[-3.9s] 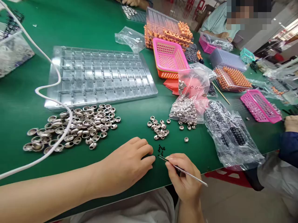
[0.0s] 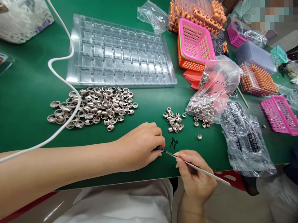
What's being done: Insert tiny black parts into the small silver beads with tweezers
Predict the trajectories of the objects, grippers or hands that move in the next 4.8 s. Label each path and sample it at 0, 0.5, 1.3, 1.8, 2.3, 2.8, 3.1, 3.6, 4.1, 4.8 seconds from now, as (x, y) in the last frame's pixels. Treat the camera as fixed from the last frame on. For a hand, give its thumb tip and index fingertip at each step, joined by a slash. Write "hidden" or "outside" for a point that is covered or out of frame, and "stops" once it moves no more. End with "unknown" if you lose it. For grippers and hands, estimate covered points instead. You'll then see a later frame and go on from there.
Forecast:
metal tweezers: (197, 168) (192, 166) (192, 165) (191, 166) (192, 169) (192, 160) (191, 151) (199, 151) (197, 152) (210, 159)
left hand: (160, 151)/(162, 151) (160, 149)/(164, 151) (161, 148)/(163, 151) (161, 149)/(162, 151) (161, 150)/(163, 152) (159, 148)/(161, 152) (159, 147)/(161, 150) (162, 148)/(163, 147) (167, 150)/(166, 144) (163, 148)/(164, 144)
right hand: (179, 160)/(180, 159) (175, 159)/(176, 156) (174, 158)/(174, 155) (173, 158)/(174, 155) (173, 160)/(174, 157) (179, 162)/(196, 142) (191, 152)/(217, 139) (204, 152)/(202, 135) (201, 146)/(201, 139) (207, 158)/(206, 145)

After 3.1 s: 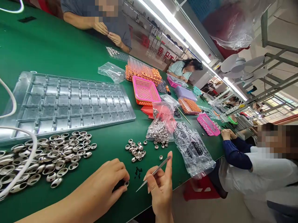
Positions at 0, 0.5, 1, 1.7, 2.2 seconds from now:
metal tweezers: (153, 173) (158, 170) (157, 171) (164, 172) (159, 173)
left hand: (123, 183)/(126, 185) (126, 183)/(128, 182) (132, 183)/(131, 176) (128, 183)/(129, 178) (127, 187)/(127, 183)
right hand: (152, 174)/(171, 154) (160, 169)/(159, 154) (157, 164)/(158, 158) (161, 173)/(161, 162) (154, 170)/(155, 169)

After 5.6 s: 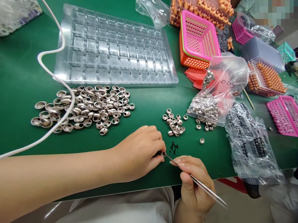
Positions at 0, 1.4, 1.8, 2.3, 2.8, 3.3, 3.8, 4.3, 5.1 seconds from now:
metal tweezers: hidden (205, 181) (220, 182) (200, 171) (194, 164) (192, 164) stops

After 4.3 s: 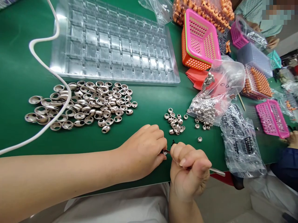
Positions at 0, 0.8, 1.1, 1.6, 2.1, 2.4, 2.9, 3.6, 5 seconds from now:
right hand: (206, 162)/(182, 168) (204, 162)/(182, 169) (207, 165)/(183, 170) (203, 162)/(182, 169) (205, 160)/(184, 171) (203, 155)/(185, 168) (210, 159)/(189, 171) (206, 163)/(185, 172) (205, 159)/(185, 172)

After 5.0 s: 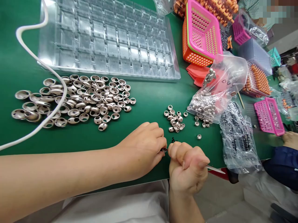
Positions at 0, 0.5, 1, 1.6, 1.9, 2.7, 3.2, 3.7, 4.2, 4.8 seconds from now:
right hand: (206, 157)/(185, 170) (202, 156)/(185, 170) (207, 154)/(188, 168) (208, 156)/(187, 168) (203, 157)/(185, 170) (210, 155)/(189, 168) (208, 154)/(187, 167) (199, 155)/(183, 169) (200, 151)/(186, 167) (208, 156)/(188, 169)

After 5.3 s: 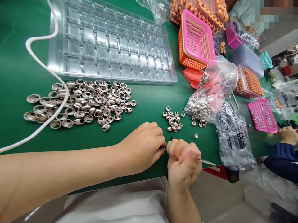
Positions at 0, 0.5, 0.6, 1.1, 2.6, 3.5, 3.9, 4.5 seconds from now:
metal tweezers: (191, 158) (188, 152) (191, 150) (208, 164) (192, 155) (189, 155) (189, 159) (192, 156)
right hand: (197, 150)/(181, 163) (191, 142)/(182, 159) (197, 142)/(185, 158) (226, 161)/(206, 171) (203, 150)/(185, 163) (195, 145)/(181, 162) (190, 147)/(179, 164) (201, 148)/(187, 163)

